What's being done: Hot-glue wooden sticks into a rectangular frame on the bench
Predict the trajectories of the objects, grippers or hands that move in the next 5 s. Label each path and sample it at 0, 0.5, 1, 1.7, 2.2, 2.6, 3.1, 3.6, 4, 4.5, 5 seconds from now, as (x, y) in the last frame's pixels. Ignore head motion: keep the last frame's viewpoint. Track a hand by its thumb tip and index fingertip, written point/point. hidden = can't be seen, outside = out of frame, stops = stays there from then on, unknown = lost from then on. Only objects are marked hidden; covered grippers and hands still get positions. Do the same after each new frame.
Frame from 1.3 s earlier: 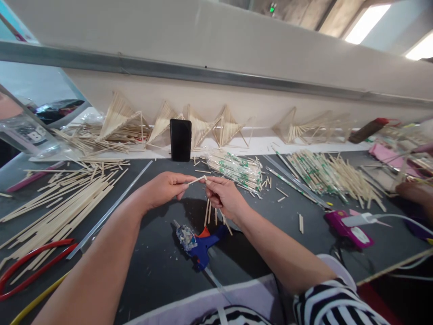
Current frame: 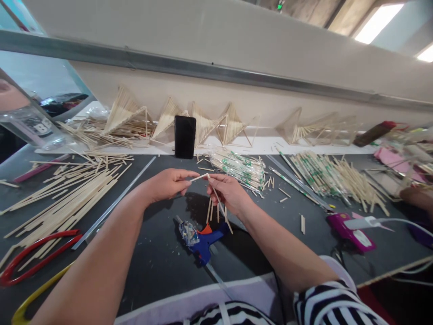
L-shaped pair of joined wooden sticks: (201, 177) (205, 177) (216, 165) (229, 147) (225, 150) (224, 152) (223, 151) (209, 162) (208, 165) (204, 168) (180, 172)
single wooden stick: (208, 210) (208, 210) (208, 210) (208, 210) (217, 206) (219, 210) (227, 209) (145, 168) (145, 169) (148, 172) (131, 183)
left hand: (193, 184)/(199, 178) (195, 185)/(196, 187) (200, 176)/(201, 167) (217, 191)/(214, 190) (218, 194)/(214, 191) (219, 197)/(219, 196) (221, 207)/(223, 206) (172, 173)/(175, 166) (169, 175)/(171, 174) (171, 177)/(171, 178) (153, 176)/(154, 175)
right hand: (207, 179)/(203, 178) (208, 176)/(206, 180) (225, 162)/(223, 165) (248, 149)/(244, 151) (245, 151)/(241, 152) (242, 152)/(239, 154) (244, 152)/(239, 153) (231, 161)/(224, 162) (228, 161)/(217, 164) (219, 166)/(211, 168) (206, 182)/(204, 182)

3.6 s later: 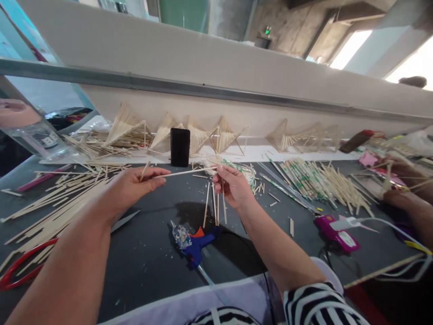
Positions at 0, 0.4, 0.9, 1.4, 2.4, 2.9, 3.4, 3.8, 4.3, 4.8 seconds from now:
L-shaped pair of joined wooden sticks: (202, 170) (201, 172) (198, 175) (176, 180) stops
single wooden stick: (143, 173) (143, 175) (145, 178) (130, 189) (106, 197) (130, 252) hidden (171, 248) (191, 199) (192, 199)
blue hot glue gun: (191, 245) (191, 245) (191, 245) (191, 245) (200, 241) (258, 229) (245, 206) (236, 192) (236, 203) (231, 210)
left hand: (166, 180)/(169, 174) (164, 181)/(166, 181) (166, 184)/(166, 185) (150, 184)/(151, 183) (151, 176)/(157, 178) (175, 192)/(179, 195) (229, 280)/(231, 285) (199, 209)/(206, 205) (200, 196)/(202, 197) (202, 196)/(203, 200)
right hand: (218, 168)/(213, 169) (216, 169)/(207, 171) (210, 173)/(203, 175) (199, 188)/(198, 188) (208, 246)/(198, 237) (240, 238)/(240, 234) unknown

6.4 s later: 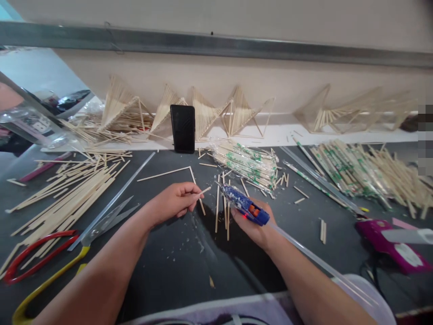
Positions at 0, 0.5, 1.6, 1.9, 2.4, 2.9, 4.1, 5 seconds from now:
single wooden stick: (189, 200) (191, 199) (180, 191) (153, 190) (178, 201) (190, 210) (193, 211) (191, 215)
blue hot glue gun: (245, 206) (241, 207) (245, 200) (248, 197) (259, 202) (234, 204) (232, 208) (225, 207)
left hand: (203, 196)/(202, 202) (204, 194)/(203, 198) (191, 189)/(193, 191) (167, 175)/(172, 177) (190, 202)/(187, 203) (189, 211)/(186, 214) (191, 210)/(189, 212) (189, 216)/(192, 217)
right hand: (235, 210)/(241, 217) (233, 212)/(240, 220) (231, 209)/(235, 214) (233, 205)/(233, 208) (238, 216)/(237, 219) (220, 213)/(212, 210) (218, 217)/(212, 216) (214, 222)/(214, 226)

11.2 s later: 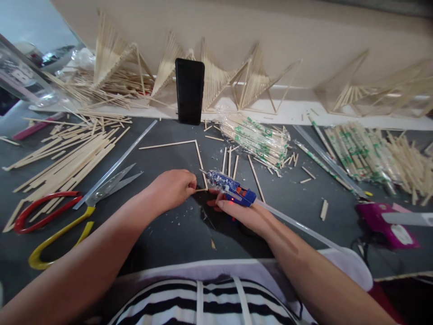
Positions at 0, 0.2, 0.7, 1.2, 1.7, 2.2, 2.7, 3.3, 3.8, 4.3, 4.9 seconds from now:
blue hot glue gun: (231, 189) (241, 186) (235, 201) (233, 200) (233, 200) (235, 197) (233, 194) (246, 194) (239, 185) (235, 187) (233, 188)
right hand: (217, 203)/(219, 204) (225, 196)/(222, 195) (233, 210)/(242, 218) (232, 210)/(243, 217) (235, 210)/(242, 216) (235, 210)/(245, 215) (234, 207)/(240, 214) (236, 210)/(240, 215) (224, 198)/(217, 190) (222, 201)/(215, 190) (221, 202)/(213, 189)

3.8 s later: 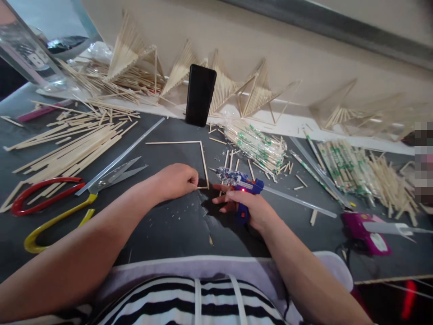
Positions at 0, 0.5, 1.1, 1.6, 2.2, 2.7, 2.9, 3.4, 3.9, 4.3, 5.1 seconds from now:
right hand: (227, 195)/(220, 187) (225, 197)/(218, 187) (224, 198)/(217, 186) (225, 195)/(221, 185) (224, 201)/(216, 188) (225, 202)/(218, 192) (225, 203)/(221, 199) (226, 198)/(219, 186) (225, 200)/(217, 185) (225, 200)/(217, 187) (225, 200)/(219, 193)

